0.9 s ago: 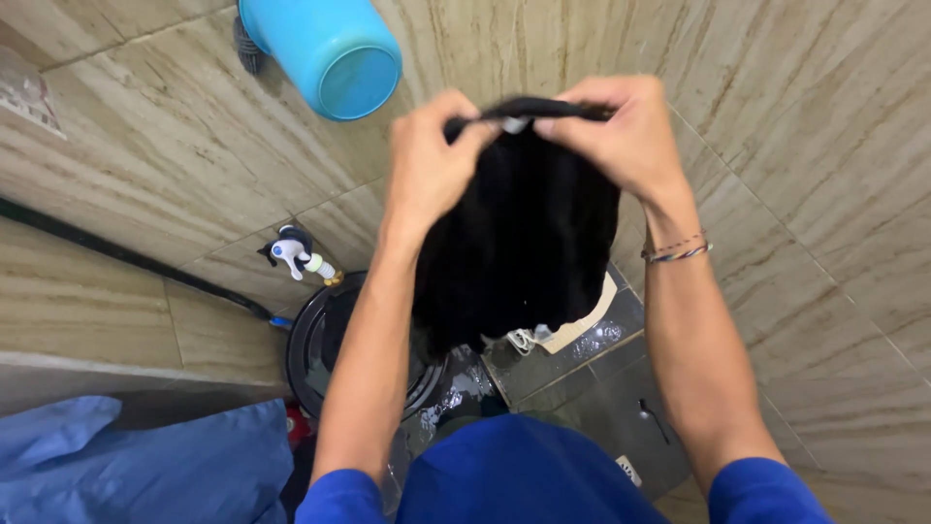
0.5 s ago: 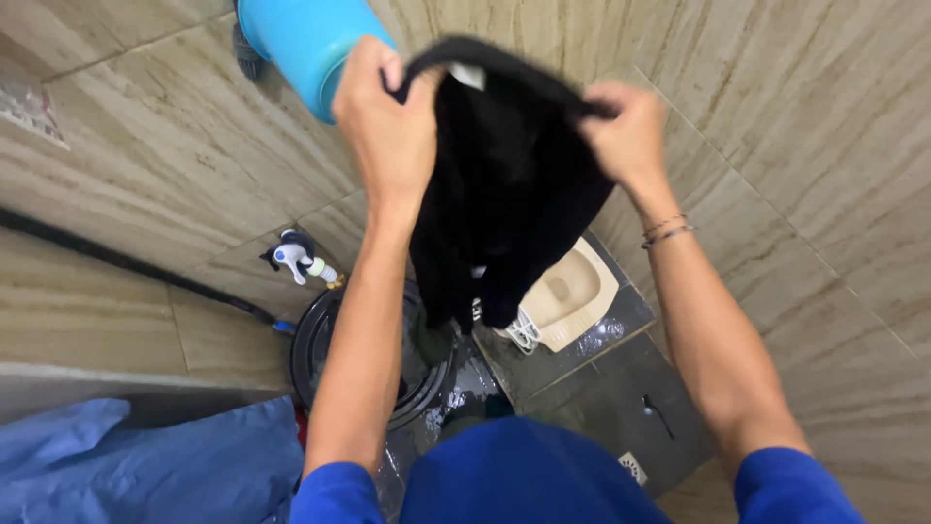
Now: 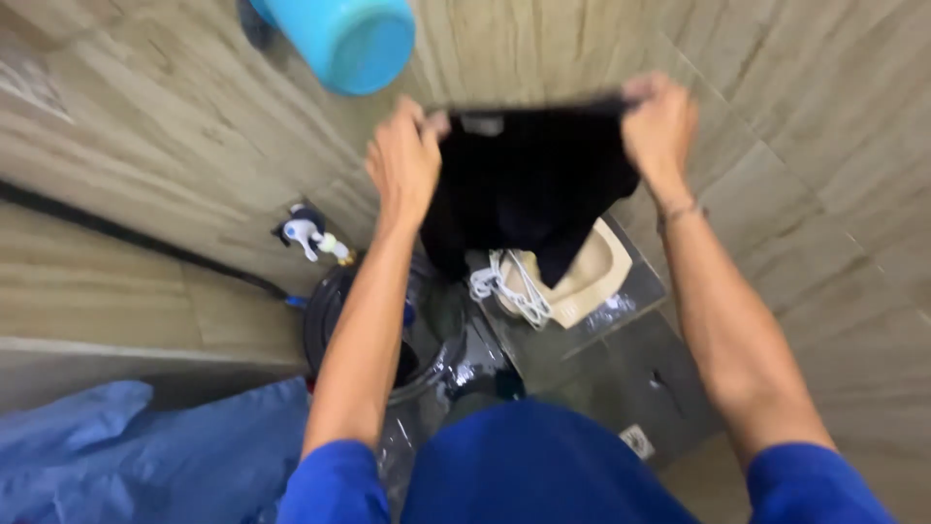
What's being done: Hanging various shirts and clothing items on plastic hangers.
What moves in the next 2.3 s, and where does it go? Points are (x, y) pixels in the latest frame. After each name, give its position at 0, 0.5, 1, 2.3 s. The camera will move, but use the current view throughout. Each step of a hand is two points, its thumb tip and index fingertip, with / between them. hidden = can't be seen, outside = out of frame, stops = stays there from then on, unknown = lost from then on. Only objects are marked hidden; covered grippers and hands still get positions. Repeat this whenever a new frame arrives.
black garment with white tag: (527, 182) (534, 181) (513, 154) (515, 171)
left hand: (439, 119)/(418, 125) (438, 30)/(408, 33) (446, 26)/(419, 55) (444, 95)/(459, 76)
right hand: (644, 106)/(632, 86) (616, 114)/(610, 95) (563, 133)/(599, 124) (615, 55)/(612, 45)

